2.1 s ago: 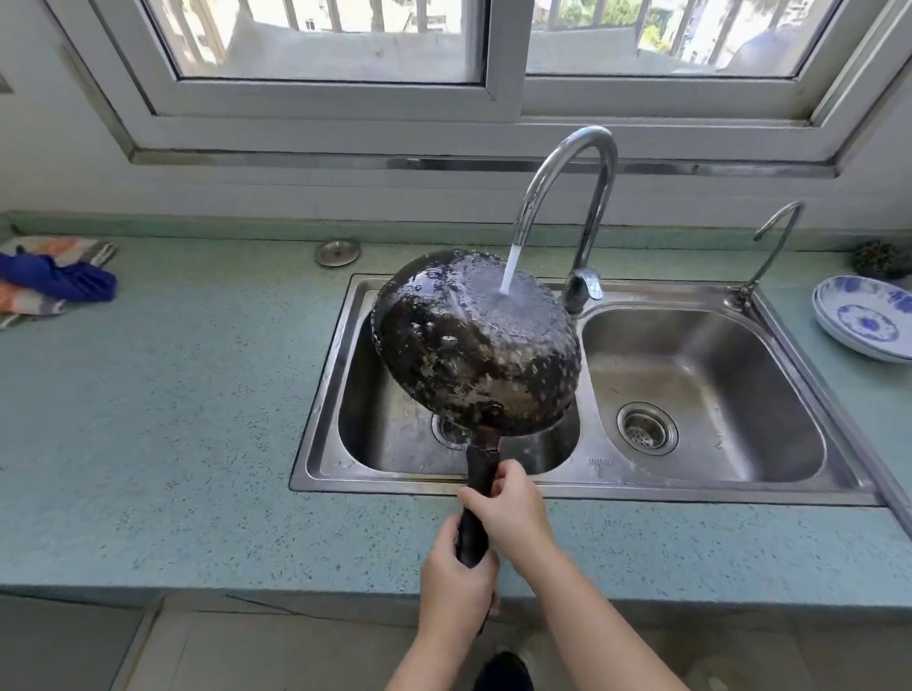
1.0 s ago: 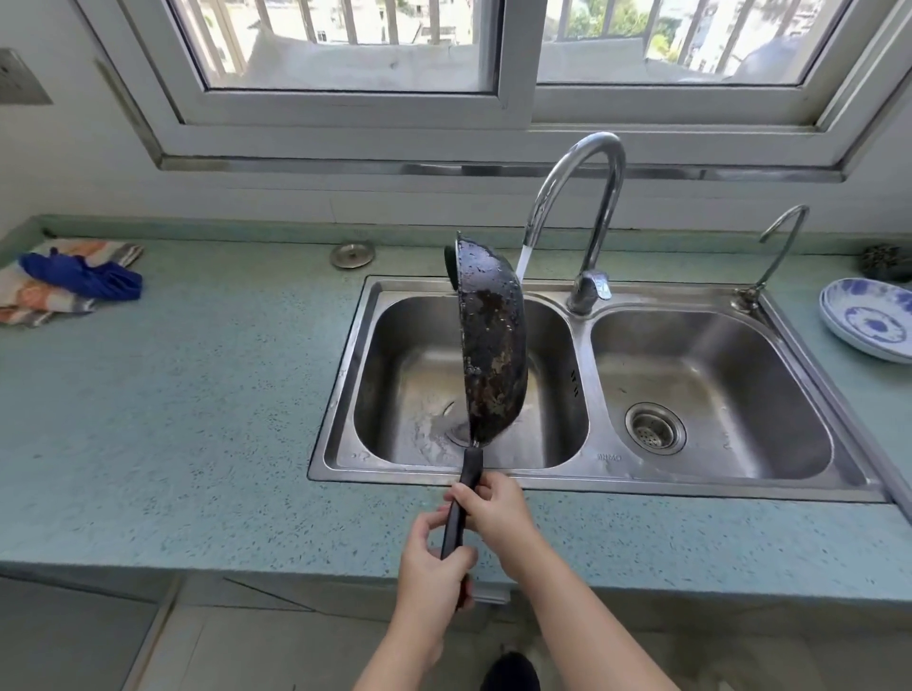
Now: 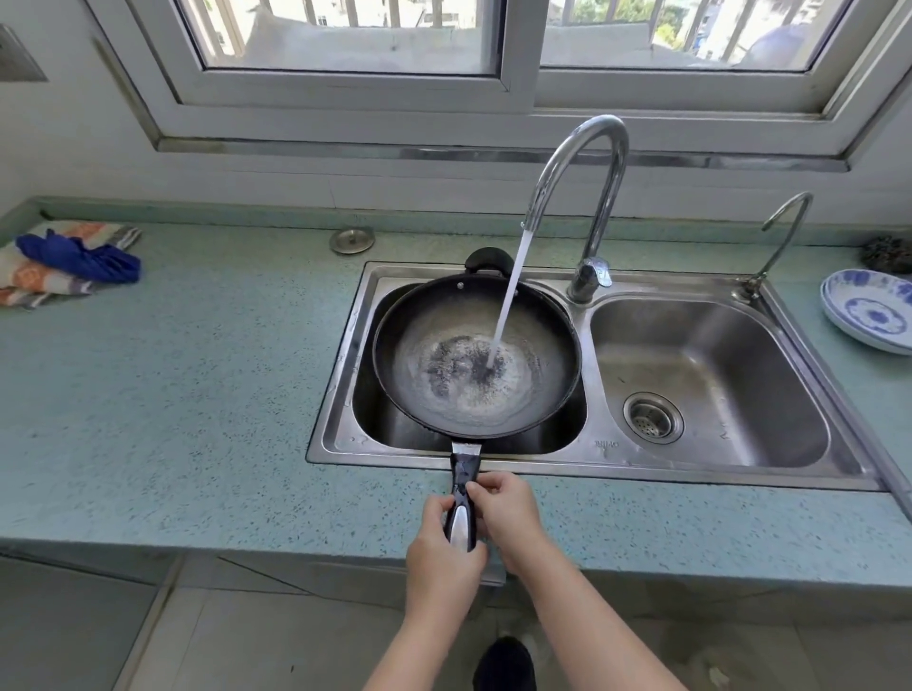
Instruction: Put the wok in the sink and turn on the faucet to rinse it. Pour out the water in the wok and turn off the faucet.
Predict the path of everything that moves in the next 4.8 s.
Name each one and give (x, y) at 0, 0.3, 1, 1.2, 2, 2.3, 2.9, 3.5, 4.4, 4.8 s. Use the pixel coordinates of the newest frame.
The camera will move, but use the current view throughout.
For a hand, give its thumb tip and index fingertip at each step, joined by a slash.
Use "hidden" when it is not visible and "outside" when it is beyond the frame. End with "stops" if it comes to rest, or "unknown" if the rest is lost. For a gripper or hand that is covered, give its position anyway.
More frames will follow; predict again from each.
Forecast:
left hand: (482, 540)/(470, 513) (488, 525)/(468, 501) (542, 413)/(524, 393) (560, 401)/(548, 363) (583, 350)/(568, 343) (581, 382)/(569, 377) (572, 395)/(560, 390) (497, 480)/(493, 442) (490, 547)/(457, 489) (481, 551)/(462, 491)
right hand: (464, 489)/(459, 488) (469, 491)/(468, 482) (580, 384)/(590, 359) (591, 363)/(604, 332) (600, 324)/(601, 295) (598, 326)/(602, 289) (598, 361)/(603, 336) (551, 475)/(563, 435) (465, 509)/(473, 482) (455, 505)/(450, 502)

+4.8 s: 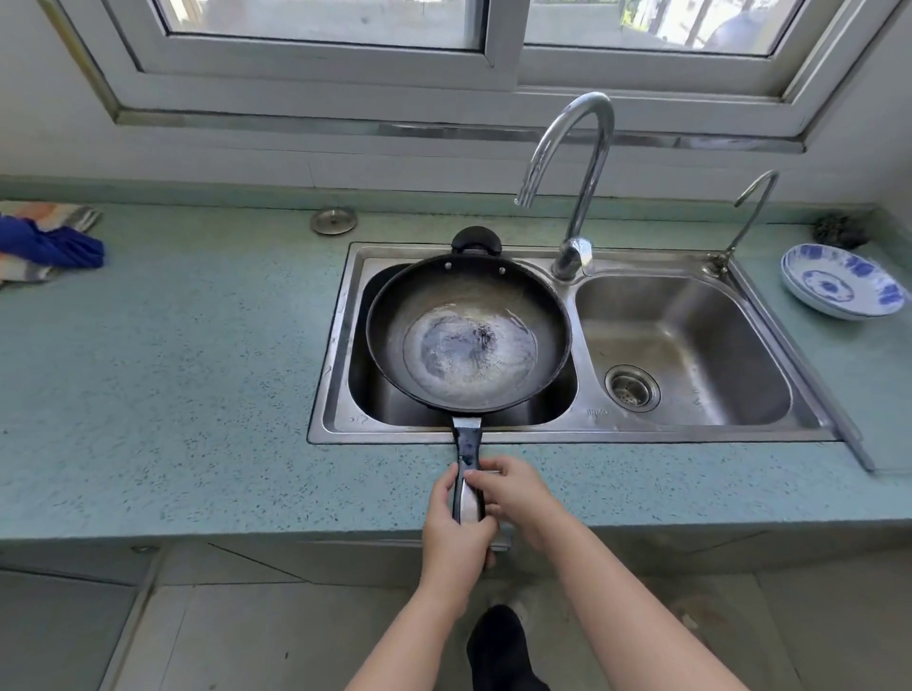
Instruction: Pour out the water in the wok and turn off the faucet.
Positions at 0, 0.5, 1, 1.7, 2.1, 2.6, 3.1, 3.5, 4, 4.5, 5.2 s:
black wok with long handle: (469, 335) (481, 336) (481, 336) (482, 324) (487, 316) (483, 313) (480, 311) stops
left hand: (492, 516)/(470, 461) (477, 543)/(462, 484) (473, 538)/(455, 490) (455, 529)/(454, 489) (465, 531)/(462, 490) (468, 531)/(458, 493) (456, 534)/(451, 497) (455, 534)/(452, 498) (452, 534)/(449, 500) (453, 535)/(450, 501) (461, 534)/(453, 497)
right hand: (462, 475)/(457, 473) (455, 471)/(442, 465) (457, 469)/(442, 473) (447, 464)/(445, 468) (449, 459)/(448, 464) (444, 459)/(447, 464) (435, 461)/(440, 466) stops

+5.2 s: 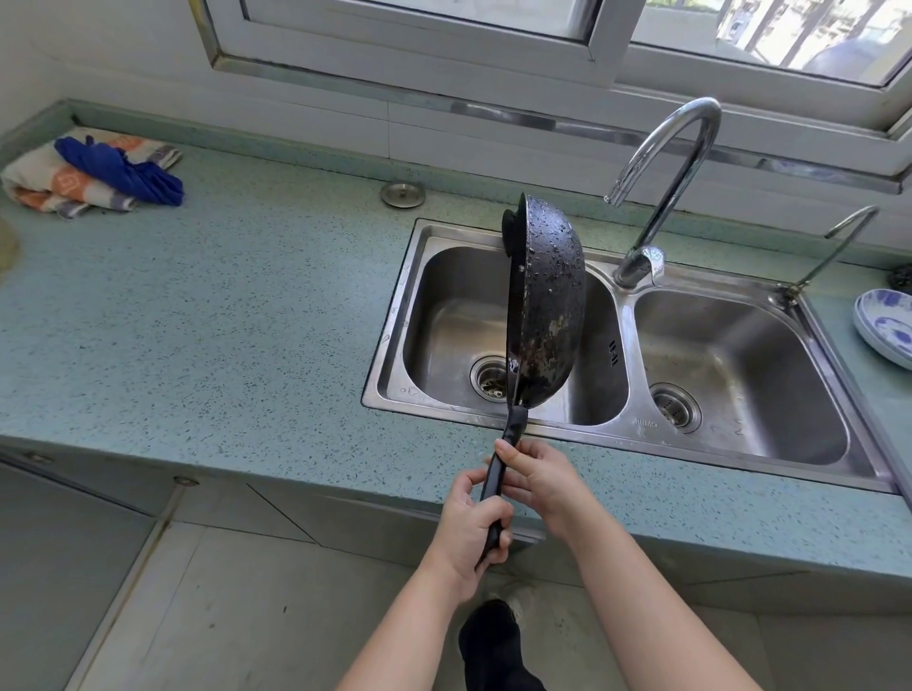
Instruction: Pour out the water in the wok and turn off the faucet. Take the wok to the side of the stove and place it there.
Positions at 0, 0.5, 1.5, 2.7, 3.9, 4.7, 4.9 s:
black wok with long handle: (544, 302) (559, 311) (589, 343) (532, 327) (535, 324) (542, 325) (545, 326)
left hand: (513, 517)/(505, 480) (543, 511)/(537, 480) (580, 520)/(559, 482) (552, 507)/(516, 456) (560, 503)/(538, 478) (556, 511)/(552, 507) (565, 511)/(559, 503)
right hand: (491, 442)/(493, 448) (524, 446)/(521, 452) (550, 473)/(551, 471) (514, 454)/(518, 460) (504, 459)/(511, 459) (503, 452)/(519, 453) (512, 457)/(529, 455)

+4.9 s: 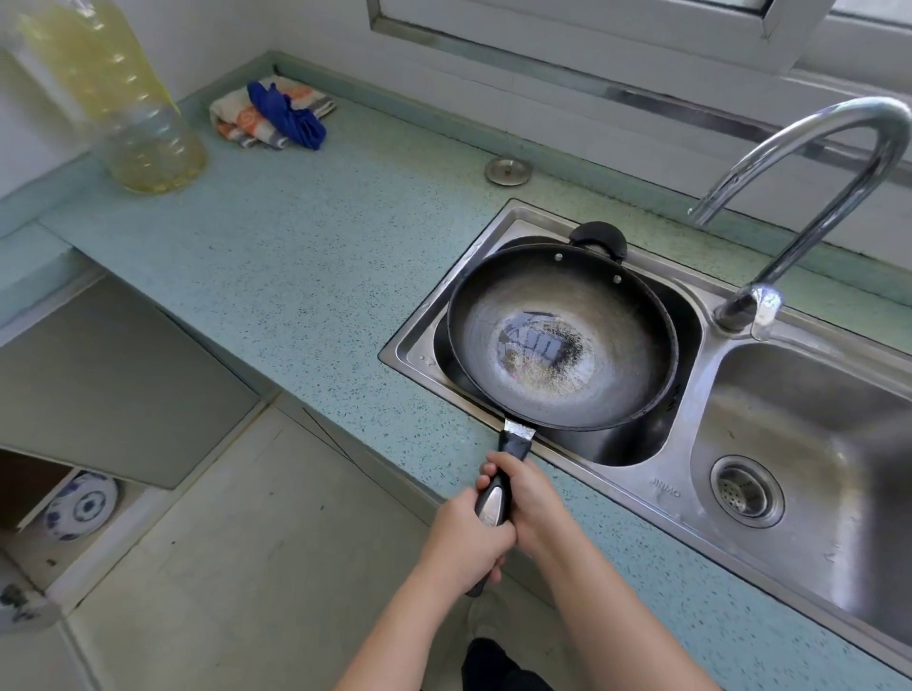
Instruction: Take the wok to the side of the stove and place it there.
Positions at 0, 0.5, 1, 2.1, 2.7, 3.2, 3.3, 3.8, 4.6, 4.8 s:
black wok with long handle: (563, 338) (559, 314) (425, 304) outside hidden hidden hidden hidden hidden hidden
left hand: (503, 529)/(503, 518) (508, 512)/(504, 506) (427, 519)/(418, 510) outside unknown
right hand: (481, 455)/(495, 460) (478, 443)/(492, 448) (383, 464)/(396, 468) outside unknown

